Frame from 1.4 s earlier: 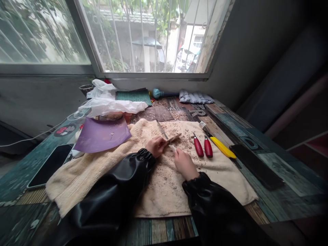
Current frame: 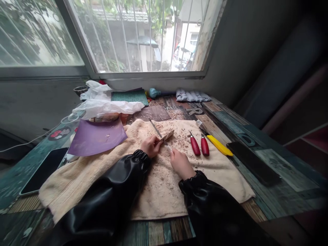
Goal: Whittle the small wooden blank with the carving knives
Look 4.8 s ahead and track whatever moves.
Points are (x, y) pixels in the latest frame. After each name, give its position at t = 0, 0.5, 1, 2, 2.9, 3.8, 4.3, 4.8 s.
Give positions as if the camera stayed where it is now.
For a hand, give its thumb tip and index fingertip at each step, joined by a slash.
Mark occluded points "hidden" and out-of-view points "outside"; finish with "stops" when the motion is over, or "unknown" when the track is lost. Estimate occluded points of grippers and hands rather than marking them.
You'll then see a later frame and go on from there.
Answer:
right hand: (172, 152)/(171, 156) (170, 149)/(169, 153) (167, 149)/(167, 153) (170, 150)/(171, 156) (177, 150)/(174, 151) (176, 150)/(174, 153) (181, 157)/(177, 156) (176, 155)/(172, 155)

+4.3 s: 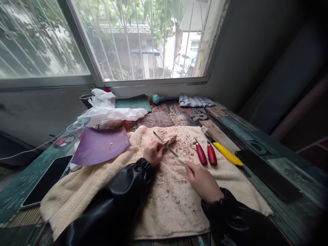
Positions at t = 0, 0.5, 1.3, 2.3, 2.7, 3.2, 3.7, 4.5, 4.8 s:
small wooden blank: (169, 142) (169, 143) (172, 146) (170, 144) (172, 147) stops
right hand: (187, 167)/(183, 166) (181, 164)/(178, 164) (180, 165)/(176, 164) (178, 166)/(176, 165) (180, 168)/(177, 167) (178, 164)/(175, 164) (178, 163)/(175, 163) (179, 166)/(176, 166) (180, 168)/(177, 168)

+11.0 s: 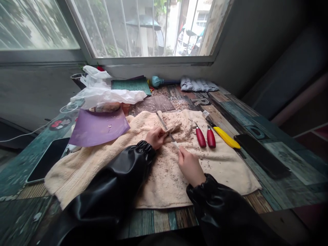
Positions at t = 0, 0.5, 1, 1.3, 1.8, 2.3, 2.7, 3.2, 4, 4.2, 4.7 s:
small wooden blank: (172, 130) (177, 135) (169, 130) (170, 129) (170, 129) (170, 128) (171, 126) (174, 123) (172, 123) (175, 125) (177, 128)
thin saw blade with white wrapped grip: (168, 131) (169, 131) (163, 126) (164, 125) (162, 120) (162, 118) (161, 115) (158, 111) (159, 102) (164, 96) (195, 90)
left hand: (165, 136)/(163, 137) (167, 138)/(166, 138) (166, 134)/(164, 135) (167, 133)/(165, 134) (169, 136)/(167, 135) (169, 136)/(168, 137) (170, 135)/(170, 132) (169, 134)/(168, 125) (169, 136)/(164, 126) (169, 137)/(165, 126) (172, 139)/(168, 124)
right hand: (179, 152)/(175, 150) (178, 149)/(174, 148) (173, 139)/(172, 141) (174, 139)/(172, 142) (174, 139)/(172, 142) (174, 139)/(172, 141) (174, 138)/(172, 140) (176, 135)/(172, 139) (179, 134)/(179, 143) (179, 134)/(182, 143) (179, 132)/(180, 136)

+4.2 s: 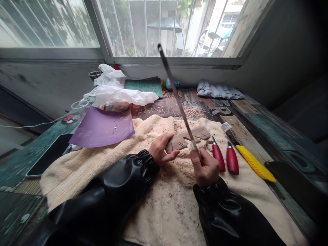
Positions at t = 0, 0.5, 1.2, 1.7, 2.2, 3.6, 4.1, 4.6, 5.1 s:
small wooden blank: (188, 138) (190, 141) (191, 140) (191, 141) (190, 140) (182, 144) (178, 136) (180, 135) (181, 136)
thin saw blade with white wrapped grip: (178, 100) (222, 97) (230, 100) (227, 101) (222, 103) hidden (180, 127) (182, 133) (181, 136)
left hand: (179, 152)/(176, 136) (182, 155)/(179, 135) (182, 153)/(179, 133) (181, 152)/(179, 135) (181, 153)/(179, 136) (174, 144)/(171, 145) (171, 142)/(172, 139) (169, 142)/(175, 137) (170, 143)/(175, 138)
right hand: (193, 152)/(195, 163) (192, 147)/(193, 152) (195, 146)/(195, 150) stops

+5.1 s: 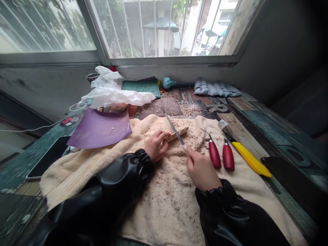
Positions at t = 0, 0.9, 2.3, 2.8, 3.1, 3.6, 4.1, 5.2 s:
thin saw blade with white wrapped grip: (177, 135) (172, 134) (171, 133) (172, 134) (171, 134) stops

